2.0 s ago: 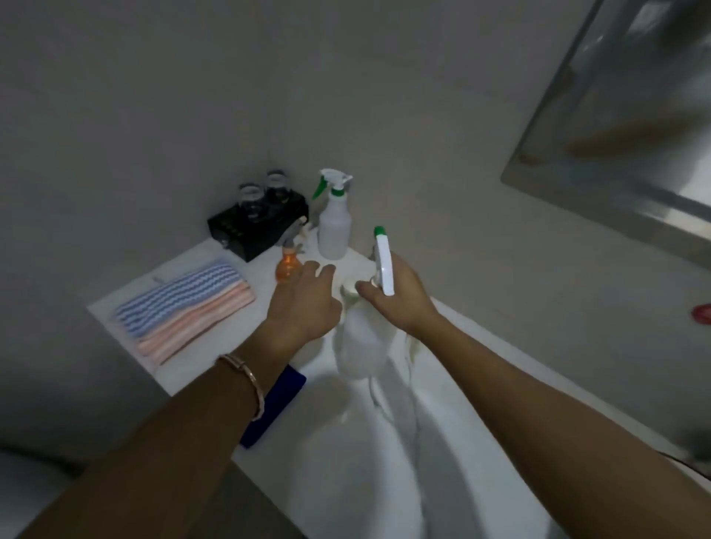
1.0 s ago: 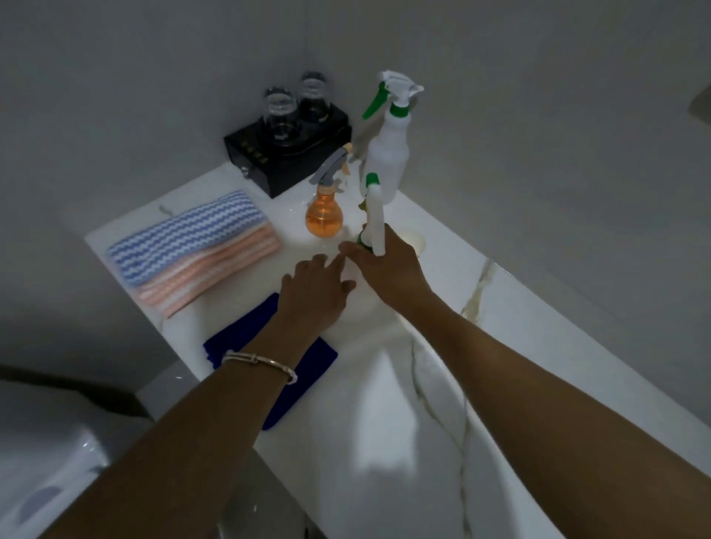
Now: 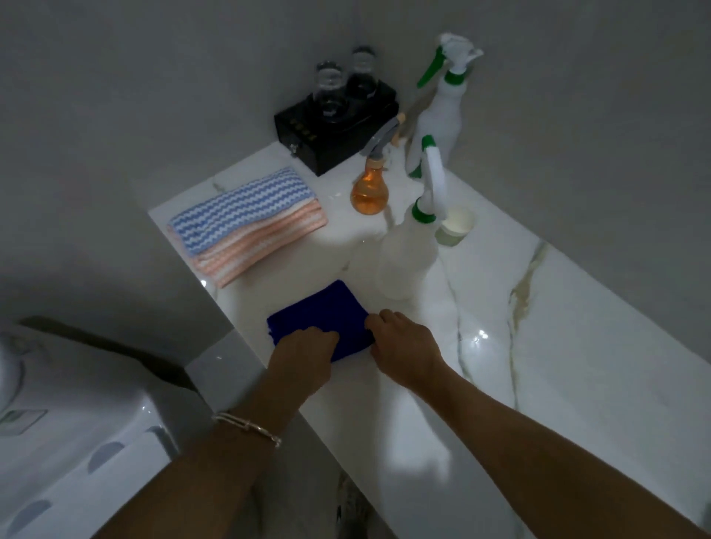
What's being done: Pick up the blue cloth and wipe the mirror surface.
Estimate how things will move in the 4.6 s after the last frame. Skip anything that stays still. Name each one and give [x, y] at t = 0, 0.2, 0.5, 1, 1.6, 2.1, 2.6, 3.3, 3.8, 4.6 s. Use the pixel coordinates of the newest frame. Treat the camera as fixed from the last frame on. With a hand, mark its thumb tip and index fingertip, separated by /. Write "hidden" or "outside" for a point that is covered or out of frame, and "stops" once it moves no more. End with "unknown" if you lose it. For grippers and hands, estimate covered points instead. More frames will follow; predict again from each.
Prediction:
folded blue cloth: [322, 322] [402, 352] [699, 357] outside hidden outside hidden hidden hidden hidden
left hand: [324, 350]/[328, 346] [398, 336]/[402, 337] [694, 306]/[709, 311] outside unknown
right hand: [376, 333]/[370, 323] [460, 324]/[457, 316] outside outside unknown

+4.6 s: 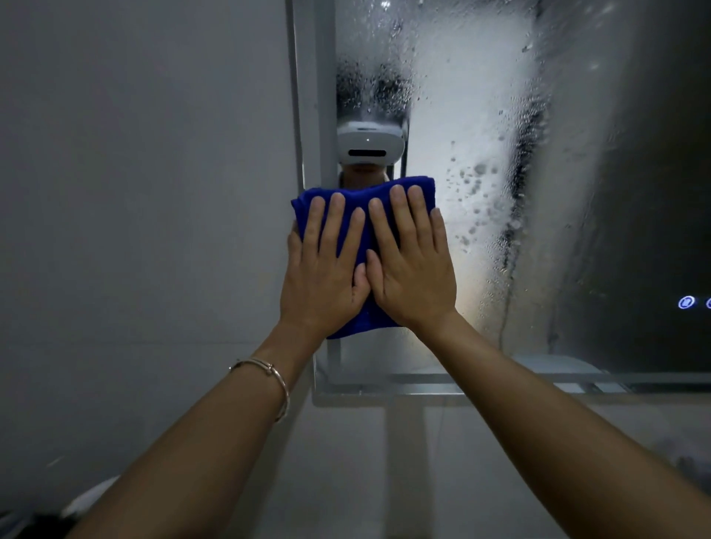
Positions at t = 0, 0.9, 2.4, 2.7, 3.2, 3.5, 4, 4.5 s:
folded blue cloth: [366, 256] [355, 351] [350, 289] [356, 222] [383, 186] [380, 187] [379, 206] [459, 187]
left hand: [359, 257]/[351, 202] [352, 356]/[339, 313] [352, 291]/[340, 235] [357, 224]/[347, 156] [378, 170]/[369, 109] [366, 170]/[357, 104] [375, 193]/[365, 130] [453, 175]/[448, 108]
right hand: [371, 242]/[379, 195] [359, 349]/[366, 311] [347, 284]/[360, 229] [360, 208]/[373, 151] [394, 165]/[407, 103] [391, 160]/[398, 100] [384, 181]/[394, 123] [469, 160]/[477, 102]

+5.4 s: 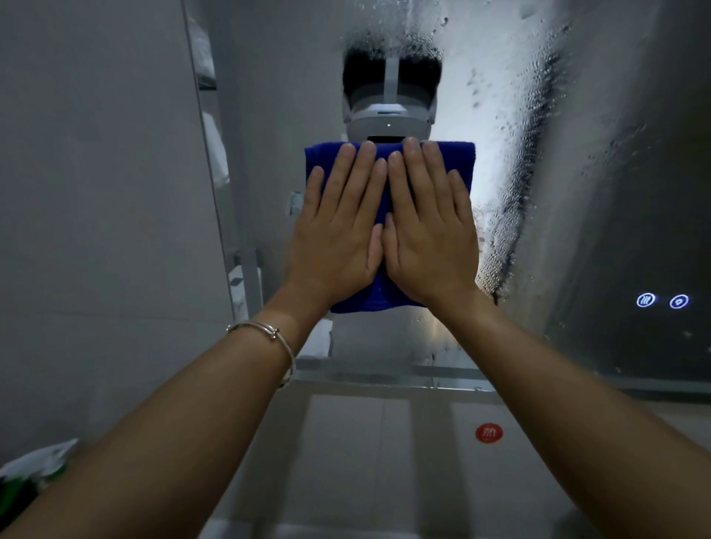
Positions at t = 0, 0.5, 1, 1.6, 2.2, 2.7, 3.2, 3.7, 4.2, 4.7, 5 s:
folded blue cloth: [388, 226] [380, 268] [368, 309] [359, 327] [372, 347] [506, 348] [560, 272] [468, 217] [444, 343] [465, 193] [460, 228]
left hand: [378, 216]/[372, 156] [372, 261]/[365, 208] [360, 312]/[359, 260] [363, 370]/[350, 288] [380, 372]/[367, 316] [483, 382]/[506, 316] [555, 314]/[559, 207] [477, 268]/[461, 147] [430, 357]/[440, 299] [456, 178]/[453, 105] [447, 214]/[453, 147]
right hand: [396, 205]/[405, 149] [383, 250]/[393, 201] [366, 299]/[377, 254] [331, 350]/[368, 282] [360, 374]/[384, 313] [489, 379]/[524, 317] [535, 268]/[581, 200] [466, 208]/[481, 145] [441, 344]/[457, 288] [466, 163]/[479, 99] [461, 203]/[478, 144]

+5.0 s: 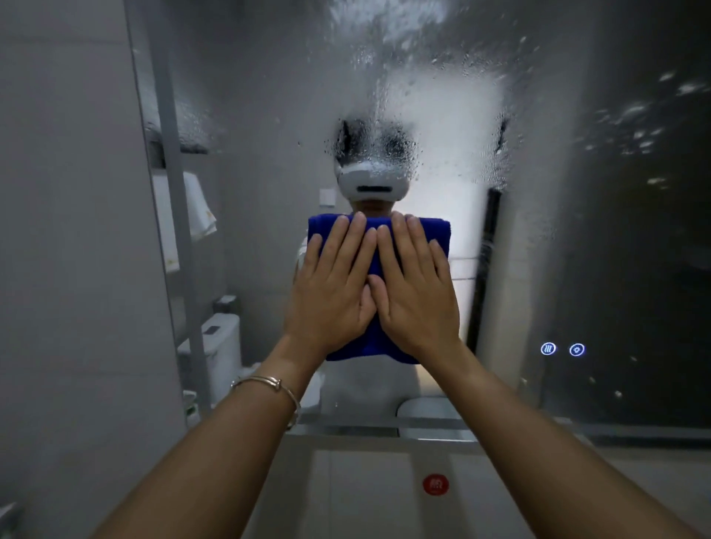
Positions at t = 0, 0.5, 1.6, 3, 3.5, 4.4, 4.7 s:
folded blue cloth: [377, 288] [365, 271] [318, 403] [626, 425] [634, 427] [441, 428] [342, 434]
left hand: [366, 275]/[365, 222] [350, 265]/[354, 205] [320, 426]/[308, 365] [584, 441]/[629, 392] [592, 445]/[627, 392] [427, 451]/[431, 402] [344, 458]/[325, 406]
right hand: [377, 267]/[386, 220] [365, 248]/[372, 200] [318, 403]/[319, 355] [633, 434]/[644, 387] [634, 450]/[644, 402] [448, 456]/[444, 408] [352, 454]/[337, 414]

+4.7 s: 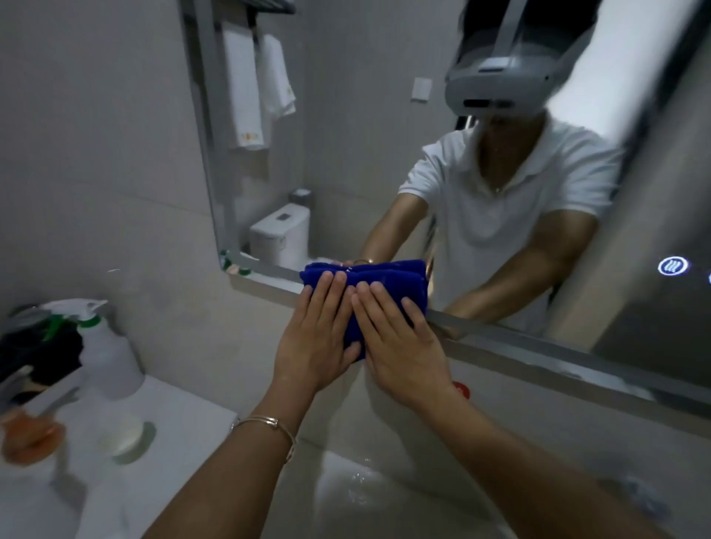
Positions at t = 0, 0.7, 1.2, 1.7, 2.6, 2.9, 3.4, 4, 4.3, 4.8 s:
folded blue cloth: [362, 311] [460, 334] [387, 310] [679, 400] outside outside outside [599, 358] outside outside
left hand: [361, 336]/[348, 276] [459, 366]/[437, 307] [394, 339]/[369, 289] [641, 427]/[679, 351] outside outside outside [585, 373]/[604, 310] outside outside
right hand: [370, 335]/[359, 287] [467, 364]/[459, 316] [400, 339]/[386, 291] [697, 418]/outside outside outside outside [610, 375]/[622, 320] outside outside

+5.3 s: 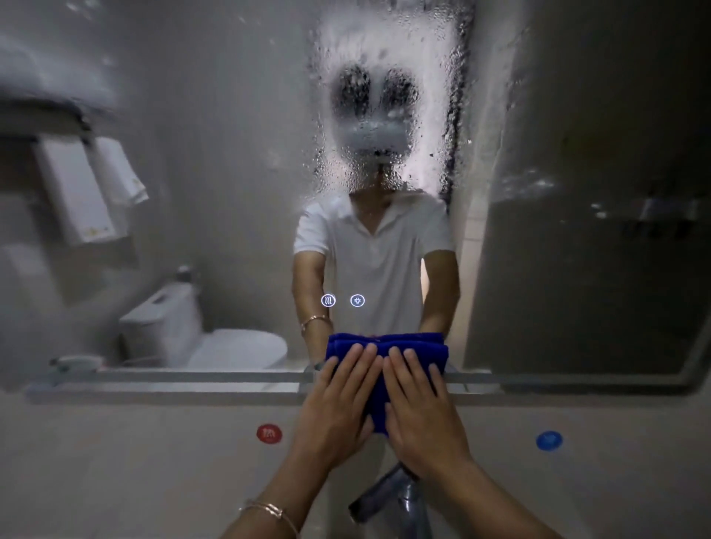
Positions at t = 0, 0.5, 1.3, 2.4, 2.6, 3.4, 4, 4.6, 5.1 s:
folded blue cloth: [384, 381] [209, 329] [447, 214] [378, 218] [378, 218] [700, 211] [665, 185] [525, 354] [467, 374]
left hand: [373, 411]/[375, 351] [220, 351]/[183, 298] [444, 218]/[432, 148] [370, 215]/[362, 152] [370, 206]/[360, 149] [705, 205]/[697, 144] [656, 179]/[665, 115] [507, 354]/[509, 307] [460, 383]/[453, 341]
right hand: [385, 406]/[387, 350] [212, 352]/[203, 297] [452, 205]/[461, 144] [381, 204]/[389, 150] [385, 207]/[388, 151] [698, 202]/outside [655, 177]/[685, 115] [517, 351]/[529, 304] [467, 382]/[466, 343]

